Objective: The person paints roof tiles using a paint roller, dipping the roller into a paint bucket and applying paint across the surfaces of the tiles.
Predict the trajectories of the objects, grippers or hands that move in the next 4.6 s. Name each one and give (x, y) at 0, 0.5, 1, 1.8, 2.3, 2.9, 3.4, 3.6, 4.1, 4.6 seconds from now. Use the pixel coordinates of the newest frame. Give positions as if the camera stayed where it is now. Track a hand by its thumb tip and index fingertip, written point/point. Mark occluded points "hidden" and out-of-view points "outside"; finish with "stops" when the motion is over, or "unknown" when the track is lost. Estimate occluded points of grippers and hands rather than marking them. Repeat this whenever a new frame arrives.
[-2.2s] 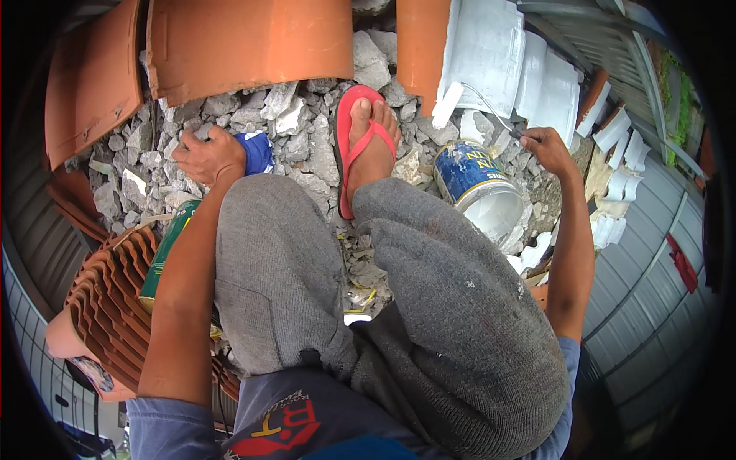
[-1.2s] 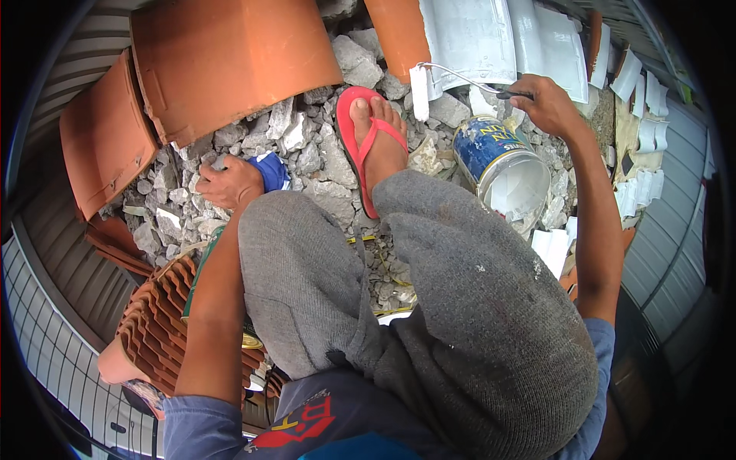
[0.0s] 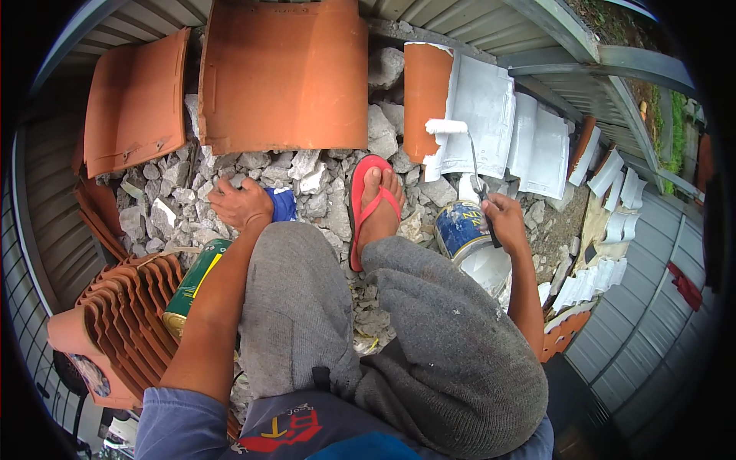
small paint roller with black handle: (475, 172) (479, 104) (469, 205) (474, 101) (460, 183) (467, 87) (462, 194) (463, 208) (464, 132) (465, 100)
right hand: (486, 201)/(484, 206) (486, 133)/(484, 143) (482, 238)/(484, 245) (466, 132)/(468, 121) (459, 224)/(462, 212) (466, 110)/(458, 104) (456, 231)/(458, 220) (457, 245)/(460, 235) (449, 167)/(455, 158) (450, 129)/(456, 120)

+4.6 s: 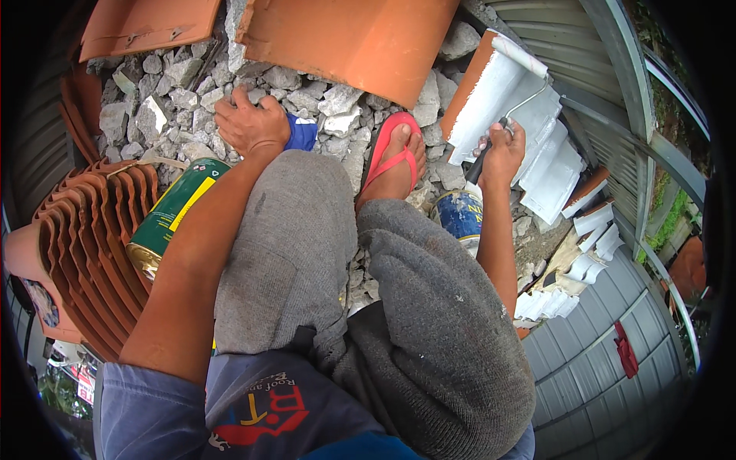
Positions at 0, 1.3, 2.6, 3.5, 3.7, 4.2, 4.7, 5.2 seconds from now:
small paint roller with black handle: (520, 106) (469, 187) (488, 122) (516, 130) (482, 139) (487, 125) (505, 101) (499, 103)
right hand: (495, 126)/(503, 119) (435, 213)/(450, 208) (523, 158)/(520, 151) (506, 172)/(508, 161) (459, 177)/(466, 166) (461, 167)/(470, 157) (482, 125)/(488, 118) (469, 133)/(478, 125)

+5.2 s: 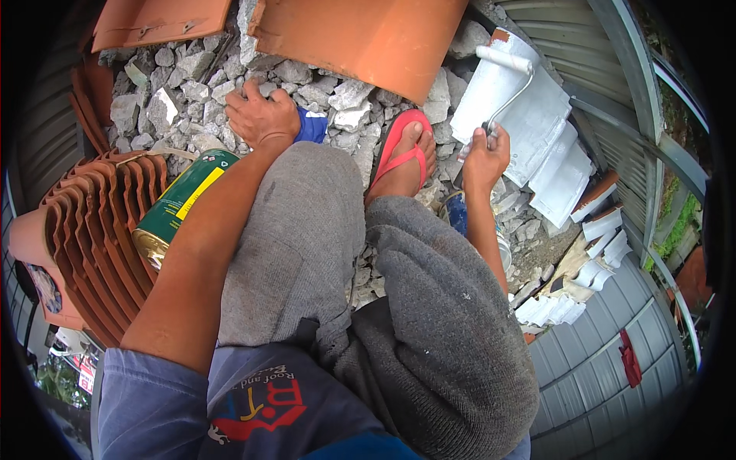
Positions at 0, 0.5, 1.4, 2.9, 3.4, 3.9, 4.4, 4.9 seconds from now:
small paint roller with black handle: (509, 101) (509, 88) (523, 37) (489, 184) (476, 173) (490, 140) (465, 173) (506, 166)
left hand: (274, 93)/(255, 82) (276, 92)/(258, 80) (275, 93)/(257, 82) (263, 89)/(245, 80) (260, 87)/(239, 79) (261, 89)/(242, 81) stops
right hand: (479, 130)/(488, 124) (489, 121)/(499, 113) (559, 76)/(557, 71) (478, 213)/(477, 203) (466, 186)/(458, 182) (488, 148)/(482, 144) (460, 177)/(452, 174) (500, 161)/(495, 160)

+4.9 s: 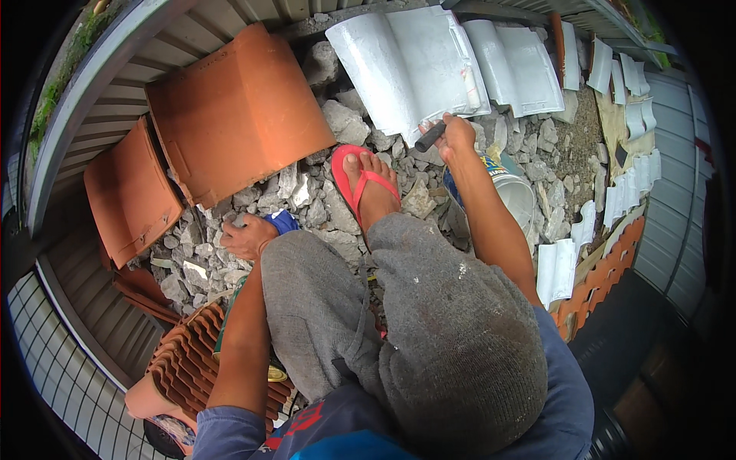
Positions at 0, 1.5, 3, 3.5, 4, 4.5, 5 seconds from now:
small paint roller with black handle: (454, 112) (417, 142) (503, 65) (440, 33) (421, 92) (604, 208) (620, 316)
curved terracotta roof tile: (238, 115) (238, 115) (238, 115) (238, 115) (238, 115) (235, 106) (249, 94)
left hand: (242, 218)/(229, 222) (244, 218)/(228, 221) (245, 221)/(230, 223) (244, 223)/(229, 225) (244, 213)/(231, 218) (251, 161)/(245, 176) (250, 129)/(252, 129)
right hand: (444, 113)/(443, 116) (420, 145)/(419, 153) (515, 81)/(515, 77) (463, 55)/(460, 55) (452, 129)/(447, 123) (590, 268)/(586, 251) (601, 355)/(600, 344)

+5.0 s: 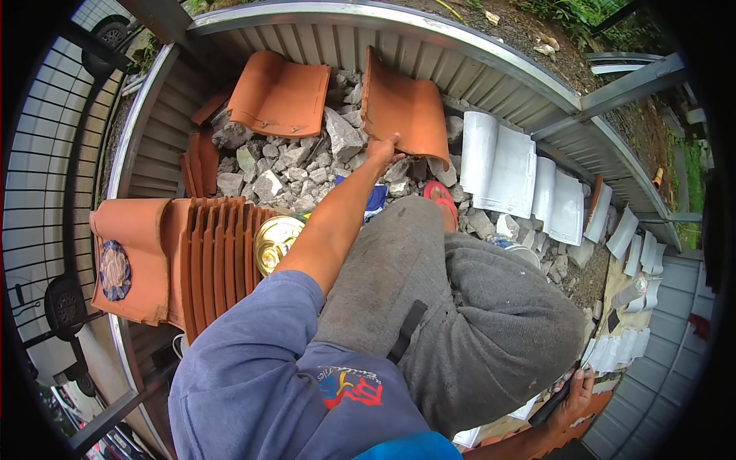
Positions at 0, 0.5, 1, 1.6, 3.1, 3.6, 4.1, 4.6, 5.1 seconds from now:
small paint roller with black handle: (601, 333) (620, 339) (625, 291) (558, 241) (458, 141) (496, 151) (592, 274) (513, 319) (501, 308)
curved terracotta roof tile: (405, 115) (415, 111) (419, 138) (421, 159) (426, 159) (414, 158) (373, 158) (385, 162) (366, 160)
left hand: (396, 132)/(392, 135) (407, 128)/(407, 130) (398, 128)/(401, 133) (396, 164)/(390, 172) (350, 97)/(370, 117) (334, 98)/(354, 118) (298, 109)/(320, 125) (313, 113)/(332, 122) (296, 123)/(315, 124)
right hand: (585, 370)/(583, 365) (591, 374)/(592, 370) (592, 325)/(598, 309) (546, 308)/(554, 291) (504, 179)/(498, 162) (537, 189)/(532, 175) (570, 298)/(573, 292) (490, 338)/(502, 332) (471, 328)/(485, 320)

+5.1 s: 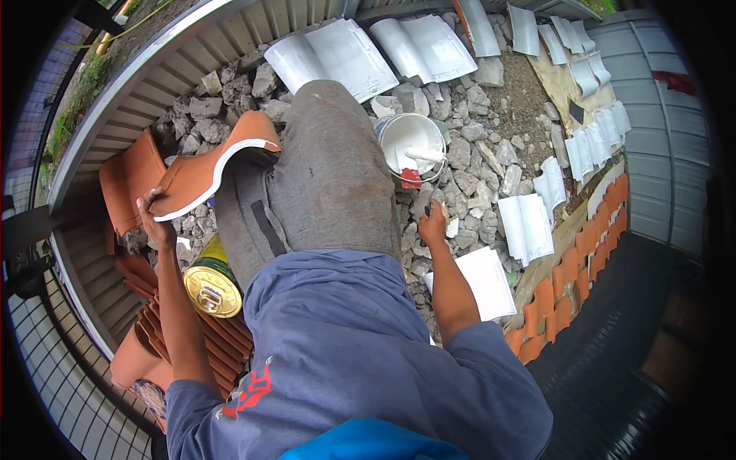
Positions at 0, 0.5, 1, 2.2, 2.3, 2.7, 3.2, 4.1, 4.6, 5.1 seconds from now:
small paint roller with black handle: (437, 178) (454, 172) (469, 176) (314, 111) (297, 112) (281, 123) (290, 97) (302, 111) (362, 105) (370, 109)
curved terracotta roof tile: (214, 170) (219, 166) (232, 155) (238, 136) (233, 137) (230, 132) (232, 129) (232, 132) (233, 120) (237, 103)
left hand: (144, 203)/(158, 188) (159, 188)/(168, 175) (182, 173)/(192, 172) (203, 175)/(212, 159) (202, 175)/(211, 161) (204, 168)/(213, 154) (209, 164)/(215, 151) (217, 160)/(218, 154) (215, 142)/(214, 134) (203, 101)/(204, 106)
right hand: (422, 215)/(431, 199) (440, 212)/(448, 197) (448, 207)/(457, 194) (311, 132)/(305, 130) (291, 122)/(288, 125) (284, 137)/(279, 138) (287, 86)/(287, 87) (315, 145)/(307, 125) (366, 147)/(359, 123) (370, 164)/(366, 136)

